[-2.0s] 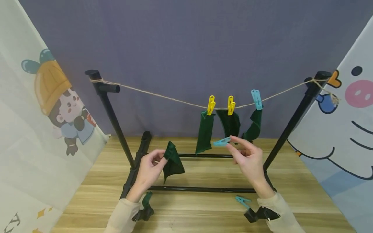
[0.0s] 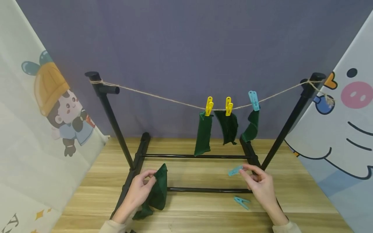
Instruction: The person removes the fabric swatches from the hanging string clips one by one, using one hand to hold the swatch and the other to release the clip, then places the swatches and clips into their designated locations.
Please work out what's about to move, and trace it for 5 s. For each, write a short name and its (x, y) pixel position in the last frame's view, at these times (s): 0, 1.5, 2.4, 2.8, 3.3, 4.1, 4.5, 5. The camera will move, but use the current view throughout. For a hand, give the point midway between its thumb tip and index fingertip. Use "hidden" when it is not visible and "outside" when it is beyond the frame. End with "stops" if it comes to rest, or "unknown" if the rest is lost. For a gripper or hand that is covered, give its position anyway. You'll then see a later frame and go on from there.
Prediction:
wide dark green fabric swatch: (159, 189) (153, 215) stops
light blue clothespin: (235, 171) (230, 189) (228, 198) stops
left hand: (157, 177) (158, 204) (158, 203) (158, 203) (157, 202) (159, 192) (163, 187) (167, 183)
right hand: (245, 171) (236, 189) (235, 206) (237, 208) (237, 207) (233, 199) (232, 193) (230, 187)

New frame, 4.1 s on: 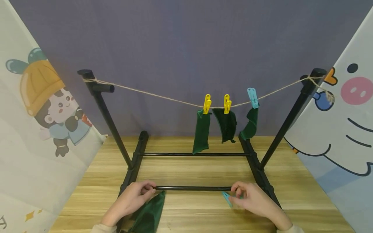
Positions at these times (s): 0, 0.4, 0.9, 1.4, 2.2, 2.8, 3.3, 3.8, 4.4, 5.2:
left hand: (157, 191) (161, 186) (165, 182) (171, 178) (178, 170) (183, 165) (186, 158) (187, 153) (193, 149) (197, 140)
right hand: (232, 197) (231, 191) (229, 185) (227, 177) (225, 169) (222, 163) (221, 155) (218, 145) (217, 127) (211, 106)

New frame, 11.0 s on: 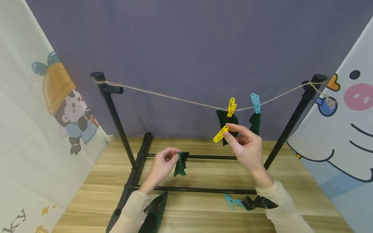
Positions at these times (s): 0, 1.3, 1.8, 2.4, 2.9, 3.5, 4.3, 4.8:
narrow dark green fabric swatch: (181, 164) (175, 178) (173, 182) (169, 190) (167, 195) (166, 206) (165, 214) (165, 216)
yellow clothespin: (221, 134) (229, 154) (233, 161) (239, 166) (242, 171) (243, 178) (233, 189) (222, 198)
left hand: (181, 155) (175, 170) (171, 176) (167, 184) (165, 190) (164, 202) (165, 211) (165, 212)
right hand: (228, 131) (236, 153) (241, 159) (247, 164) (250, 169) (249, 174) (238, 187) (228, 201)

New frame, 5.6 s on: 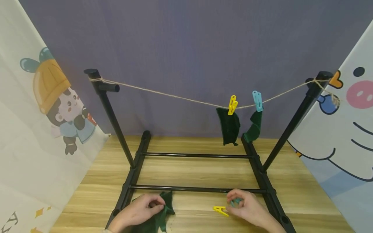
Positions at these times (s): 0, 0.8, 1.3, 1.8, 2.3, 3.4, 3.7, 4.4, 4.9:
left hand: (165, 210) (165, 203) (166, 197) (169, 194) (172, 188) (184, 176) (186, 172) (192, 159) (194, 153)
right hand: (228, 205) (231, 201) (231, 196) (232, 191) (233, 187) (235, 171) (235, 167) (229, 157) (230, 147)

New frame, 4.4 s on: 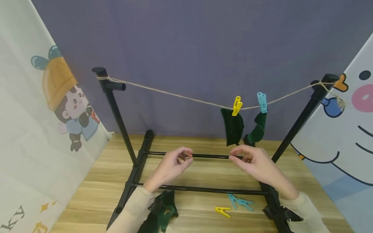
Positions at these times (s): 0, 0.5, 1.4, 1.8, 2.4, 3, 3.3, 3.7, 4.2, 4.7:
left hand: (195, 158) (197, 152) (208, 150) (213, 147) (215, 147) (224, 143) (228, 140) (231, 138) (234, 141) (233, 142)
right hand: (233, 158) (233, 147) (242, 125) (247, 117) (247, 109) (243, 102) (241, 102) (240, 102) (242, 104) (240, 106)

